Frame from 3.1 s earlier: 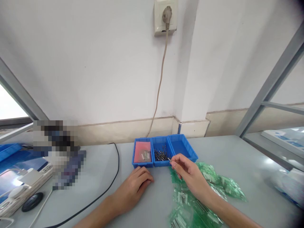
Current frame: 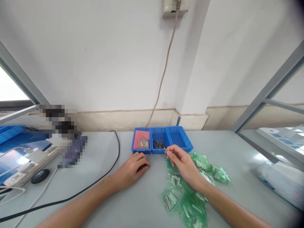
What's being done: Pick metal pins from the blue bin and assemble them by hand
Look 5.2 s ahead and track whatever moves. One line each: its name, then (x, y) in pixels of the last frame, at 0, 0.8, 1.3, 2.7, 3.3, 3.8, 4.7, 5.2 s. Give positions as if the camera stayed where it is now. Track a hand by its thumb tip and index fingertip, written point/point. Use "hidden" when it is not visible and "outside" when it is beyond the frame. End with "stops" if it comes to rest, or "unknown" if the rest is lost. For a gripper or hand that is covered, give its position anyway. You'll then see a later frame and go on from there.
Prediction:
thin metal pin: (165, 149) (164, 150) (165, 149) (164, 152) (162, 154) (164, 150) stops
right hand: (167, 149)/(166, 154) (166, 152)/(167, 155) (168, 150)/(166, 155) (167, 153)/(168, 155) (166, 156)/(165, 158) (168, 151)/(166, 157) stops

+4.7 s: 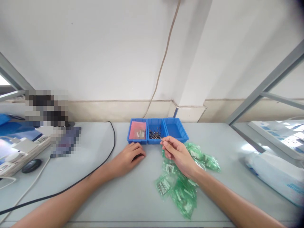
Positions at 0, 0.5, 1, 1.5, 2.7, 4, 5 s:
thin metal pin: (161, 139) (161, 139) (160, 142) (163, 138) (163, 137) (146, 155) (148, 158)
right hand: (163, 141)/(162, 144) (163, 141)/(163, 144) (163, 143)/(163, 145) (165, 140)/(163, 143) (165, 139)/(165, 139) (153, 163)/(147, 162) (151, 161)/(150, 158)

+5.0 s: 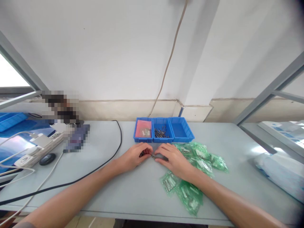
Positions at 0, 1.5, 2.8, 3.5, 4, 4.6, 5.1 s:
thin metal pin: (153, 155) (170, 143) (169, 134) (169, 136) (170, 136) (168, 137) (167, 139)
pile of metal pins: (143, 154) (143, 162) (150, 156) stops
left hand: (149, 155)/(151, 154) (149, 172)/(154, 158) (154, 160)/(156, 157) stops
right hand: (157, 159)/(155, 156) (173, 139)/(174, 143) (172, 136)/(170, 134) (172, 136)/(170, 137) (174, 133)/(171, 140) (171, 136)/(173, 139) (168, 141)/(168, 143)

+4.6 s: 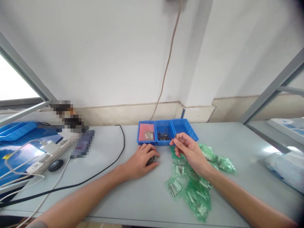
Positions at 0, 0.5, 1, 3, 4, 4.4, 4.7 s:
right hand: (174, 139)/(176, 142) (171, 144)/(172, 146) (174, 140)/(173, 144) (174, 141)/(171, 145) (172, 141)/(172, 147) (172, 142)/(171, 147) (173, 140)/(172, 145)

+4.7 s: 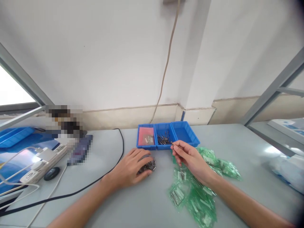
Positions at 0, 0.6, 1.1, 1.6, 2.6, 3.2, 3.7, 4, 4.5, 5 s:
left hand: (151, 170)/(154, 161) (151, 174)/(154, 160) (150, 167)/(153, 161) (158, 182)/(158, 164) (153, 169)/(157, 165) stops

